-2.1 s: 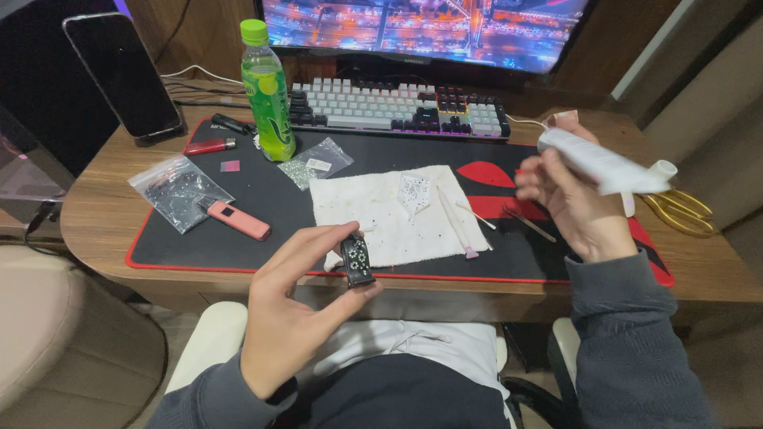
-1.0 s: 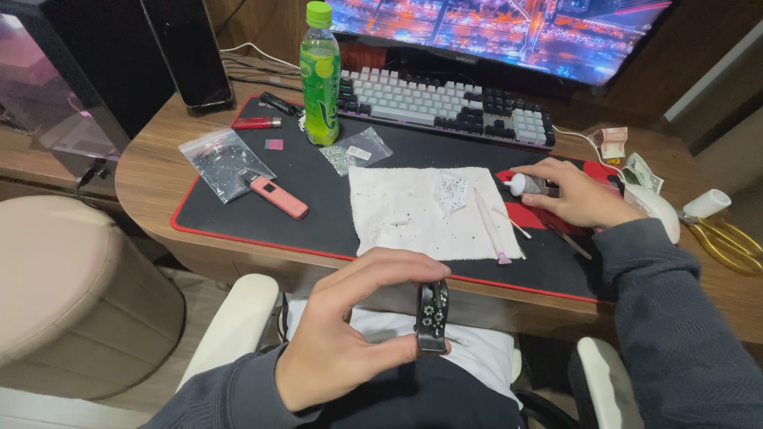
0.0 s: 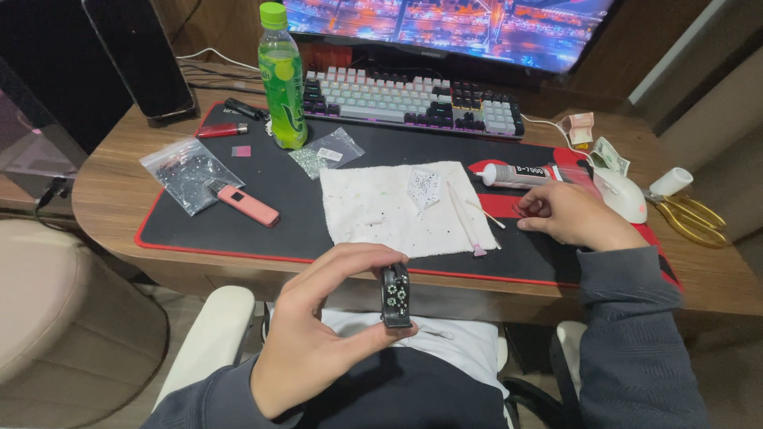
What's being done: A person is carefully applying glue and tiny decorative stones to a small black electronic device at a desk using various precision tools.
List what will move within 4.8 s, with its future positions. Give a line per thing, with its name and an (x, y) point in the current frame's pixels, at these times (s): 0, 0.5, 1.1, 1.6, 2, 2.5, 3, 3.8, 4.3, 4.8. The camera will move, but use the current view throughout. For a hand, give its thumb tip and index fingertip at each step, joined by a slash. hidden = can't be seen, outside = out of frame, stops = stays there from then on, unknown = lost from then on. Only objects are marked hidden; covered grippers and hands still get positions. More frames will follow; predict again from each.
small black device with rhinestones: (396, 296) (393, 288) (391, 292) (388, 301) (388, 300) (388, 297) (391, 313) stops
white cotton swab: (486, 214) (479, 211) (471, 181) (497, 220) (481, 231) (468, 231) (508, 256) (506, 259) (496, 261) (463, 248)
left hand: (414, 326)/(401, 264) (405, 322)/(404, 248) (376, 302)/(411, 246) (366, 291)/(420, 259) (370, 294)/(405, 265) (370, 293)/(403, 266) (366, 334)/(407, 271) (400, 360)/(397, 268) (402, 350)/(387, 268) (403, 350)/(392, 272)
right hand: (521, 227)/(522, 214) (483, 222)/(488, 220) (481, 185)/(473, 191) (429, 260)/(484, 248) (405, 282)/(468, 266) (409, 269)/(466, 265) (407, 292)/(491, 288) (407, 285)/(491, 289) (403, 286)/(480, 288) (466, 256)/(470, 288)

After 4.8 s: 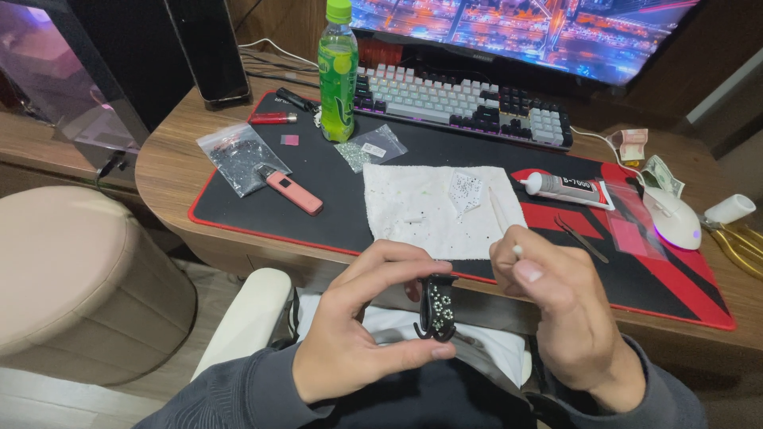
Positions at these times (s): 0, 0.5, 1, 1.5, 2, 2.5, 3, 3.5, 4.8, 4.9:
white cotton swab: (517, 254) (473, 284) (458, 283) (452, 290) stops
left hand: (452, 348)/(446, 269) (450, 348)/(440, 268) (449, 358)/(438, 268) (448, 362)/(438, 270) stops
right hand: (524, 262)/(520, 294) (486, 288)/(481, 275) (470, 284)/(467, 275) (459, 291)/(459, 284) (460, 291)/(459, 287) (463, 292)/(456, 289) (452, 293)/(454, 289) (458, 300)/(455, 293) (463, 295)/(459, 289) (463, 308)/(454, 292)

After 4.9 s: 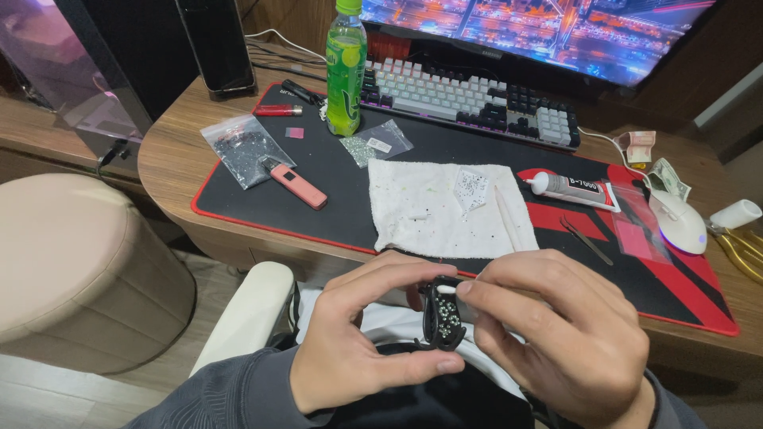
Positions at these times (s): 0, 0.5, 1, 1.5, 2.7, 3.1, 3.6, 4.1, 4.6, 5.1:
small black device with rhinestones: (444, 313) (444, 313) (443, 312) (443, 312) (445, 332) (446, 334) (436, 287) (414, 271) (402, 275) (434, 276)
white cotton swab: (459, 291) (461, 289) (462, 293) (462, 296) (495, 302) (505, 306) (538, 184) (543, 199) (551, 224) (551, 224)
left hand: (460, 367)/(450, 276) (462, 366)/(450, 276) (460, 365)/(448, 276) (460, 365)/(448, 276) (452, 387)/(459, 288) (454, 388)/(462, 288) (456, 321)/(444, 257) (443, 296)/(403, 243) (438, 305)/(388, 250) (440, 303)/(429, 258)
right hand: (474, 308)/(465, 291) (474, 303)/(468, 290) (473, 300)/(470, 293) (473, 305)/(468, 296) (490, 304)/(478, 295) (490, 312)/(472, 300) (549, 185)/(543, 185) (474, 251)/(466, 235) (417, 305)/(427, 280) (452, 289)/(449, 262)

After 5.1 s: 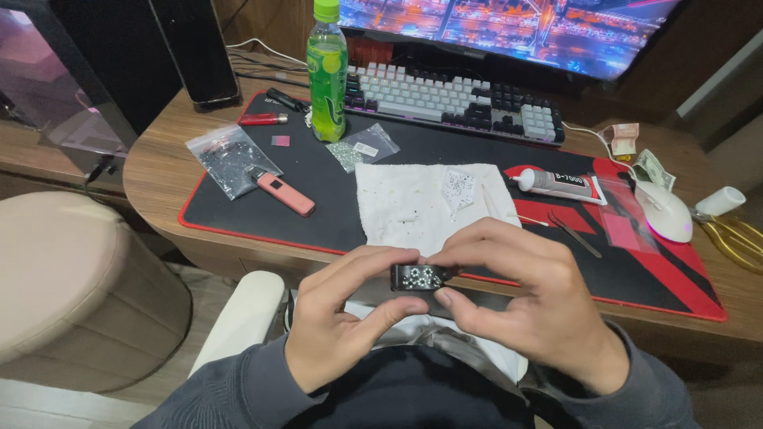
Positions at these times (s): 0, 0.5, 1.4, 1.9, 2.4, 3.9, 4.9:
small black device with rhinestones: (418, 278) (419, 282) (420, 280) (425, 286) (429, 287) (436, 293) (437, 293)
white rhinestone picker pen with pink top: (492, 209) (492, 209) (514, 186) (552, 186) (536, 202) (508, 156) (505, 156)
left hand: (425, 304)/(412, 261) (425, 298)/(420, 269) (424, 296)/(420, 267) (432, 307)/(430, 273) (437, 308)/(430, 277) (440, 310)/(438, 283) (442, 312)/(439, 284)
right hand: (436, 290)/(432, 263) (520, 211)/(521, 211) (530, 178)/(507, 168) (526, 171)/(540, 174) (519, 180)/(533, 183) (478, 168)/(477, 175) (476, 169)/(476, 176)

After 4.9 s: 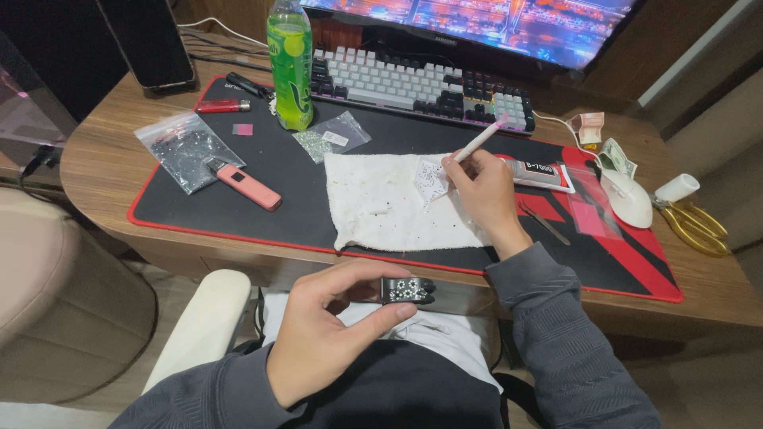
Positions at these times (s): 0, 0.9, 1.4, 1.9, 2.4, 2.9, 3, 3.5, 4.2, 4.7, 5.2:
white rhinestone picker pen with pink top: (473, 145) (496, 174) (491, 183) (478, 189) (470, 201) (465, 206) (465, 207) (471, 210) (473, 218) (478, 214) (478, 213)
right hand: (447, 159)/(447, 166) (440, 213)/(435, 223) (438, 227)/(434, 233) (431, 233)/(429, 240) (416, 253)/(416, 256) (407, 261)/(411, 265) (406, 260)/(409, 271) (409, 262)/(411, 268) (406, 268)/(409, 271) (412, 265)/(414, 271) (412, 266)/(413, 273)

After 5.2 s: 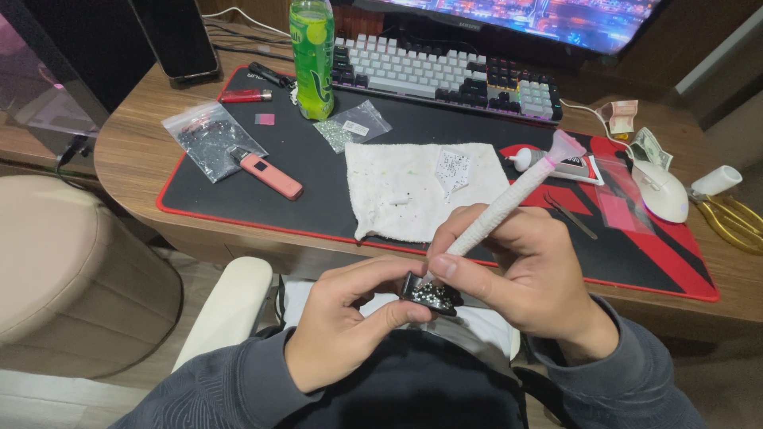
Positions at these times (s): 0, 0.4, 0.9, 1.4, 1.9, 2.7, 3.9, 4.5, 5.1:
small black device with rhinestones: (430, 294) (431, 296) (435, 321) (427, 313) (427, 309) (427, 308) (427, 307) (429, 303) (419, 284)
white rhinestone picker pen with pink top: (504, 206) (503, 208) (516, 203) (515, 234) (511, 232) (512, 233) (512, 230) (535, 209) (531, 221)
left hand: (426, 309)/(427, 270) (429, 313)/(427, 275) (440, 345)/(441, 302) (433, 334)/(429, 290) (432, 328)/(426, 286) (433, 328)/(427, 286) (433, 326)/(426, 285) (433, 322)/(432, 284) (429, 304)/(425, 267)
right hand: (435, 259)/(435, 266) (434, 262)/(434, 265) (460, 260)/(460, 265) (437, 292)/(438, 281) (432, 289)/(437, 279) (431, 289)/(434, 280) (433, 282)/(440, 277) (461, 262)/(461, 263) (448, 269)/(452, 265)

